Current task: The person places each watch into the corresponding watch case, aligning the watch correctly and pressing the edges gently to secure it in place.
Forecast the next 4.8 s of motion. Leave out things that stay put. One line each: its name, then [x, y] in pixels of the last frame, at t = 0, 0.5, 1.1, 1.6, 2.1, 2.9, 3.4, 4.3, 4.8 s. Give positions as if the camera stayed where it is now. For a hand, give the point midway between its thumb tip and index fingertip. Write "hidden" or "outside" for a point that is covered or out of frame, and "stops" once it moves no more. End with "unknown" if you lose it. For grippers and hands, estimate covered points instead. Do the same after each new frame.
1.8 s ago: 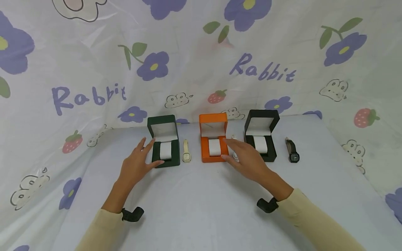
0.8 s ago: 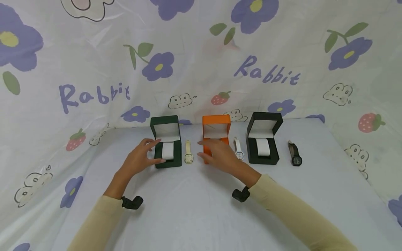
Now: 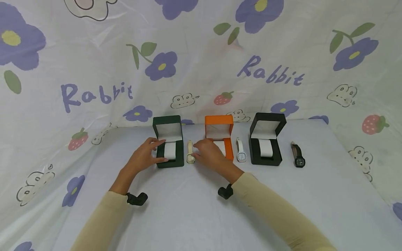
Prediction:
cream watch: [190, 155] [190, 155] [188, 155] [187, 155] [187, 155] [187, 154] [187, 153] [194, 151] [205, 151]
left hand: [172, 148] [173, 148] [174, 150] [174, 149] [174, 150] [174, 150] [174, 150] [173, 145] [180, 147]
right hand: [196, 149] [195, 155] [193, 155] [192, 155] [191, 153] [191, 152] [192, 151] [197, 149] [207, 148]

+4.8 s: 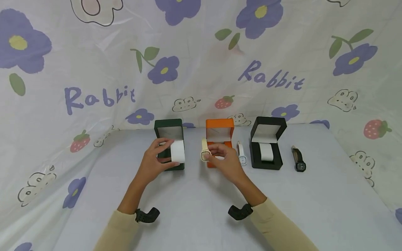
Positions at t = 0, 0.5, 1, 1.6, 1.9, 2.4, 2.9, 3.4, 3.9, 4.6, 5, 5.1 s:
cream watch: [205, 153] [214, 154] [214, 155] [213, 156] [212, 157] [211, 157] [210, 158] [212, 159] [211, 160] stops
white watch cushion: [178, 151] [195, 156] [203, 158] [204, 158] [204, 158] [204, 158] [203, 158] [204, 160] stops
left hand: [181, 150] [197, 154] [205, 155] [205, 156] [206, 156] [205, 155] [205, 156] stops
right hand: [208, 150] [216, 150] [216, 150] [216, 151] [216, 151] [215, 152] [216, 153] [215, 157] stops

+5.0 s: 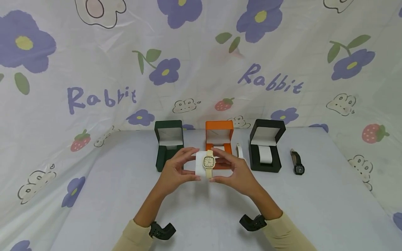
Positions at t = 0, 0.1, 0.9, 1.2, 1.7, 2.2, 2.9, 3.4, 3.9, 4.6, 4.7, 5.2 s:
cream watch: [209, 162] [209, 162] [208, 162] [207, 163] [205, 163] [205, 162] [199, 161] [193, 159] [182, 156] [174, 152] stops
white watch cushion: [202, 164] [202, 164] [203, 163] [204, 163] [204, 164] [203, 163] [198, 162] [192, 161] [181, 158] [173, 154] stops
left hand: [204, 160] [204, 160] [205, 159] [204, 160] [204, 160] [203, 160] [198, 159] [192, 158] [183, 156] [176, 151] stops
right hand: [213, 161] [212, 161] [209, 159] [208, 160] [208, 160] [207, 160] [205, 159] [199, 159] [190, 156] [182, 152] stops

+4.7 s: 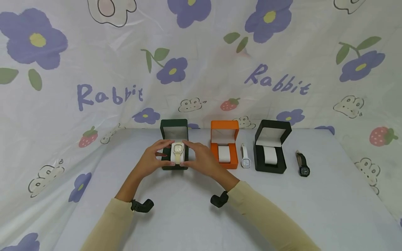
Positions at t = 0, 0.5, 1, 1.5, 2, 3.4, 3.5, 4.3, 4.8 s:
cream watch: [178, 150] [176, 148] [174, 148] [173, 150] [173, 152] [173, 158] stops
left hand: [180, 149] [179, 148] [176, 149] [177, 149] [177, 150] [173, 154] stops
right hand: [186, 150] [185, 149] [183, 149] [182, 150] [182, 150] [188, 126] [188, 126] [185, 131] [184, 138]

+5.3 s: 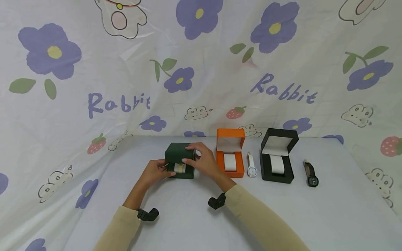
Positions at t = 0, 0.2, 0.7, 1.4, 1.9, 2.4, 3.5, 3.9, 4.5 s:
left hand: [179, 163] [179, 163] [179, 163] [179, 162] [179, 164] [175, 161] [189, 155] [201, 156] [213, 154]
right hand: [189, 152] [189, 155] [189, 156] [189, 160] [189, 161] [194, 159] [220, 160] [233, 156] [246, 150]

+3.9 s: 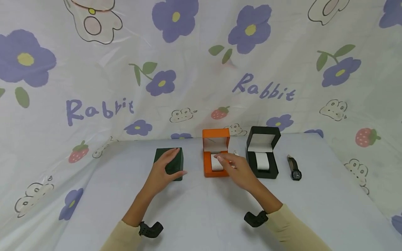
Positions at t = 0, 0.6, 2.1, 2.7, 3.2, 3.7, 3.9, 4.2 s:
white watch: [236, 154] [236, 154] [233, 160] [233, 163] [235, 160] [234, 160] [235, 159] [235, 156]
left hand: [187, 157] [200, 155] [215, 157] stops
right hand: [218, 155] [231, 148] [237, 160] [235, 157] [237, 153] stops

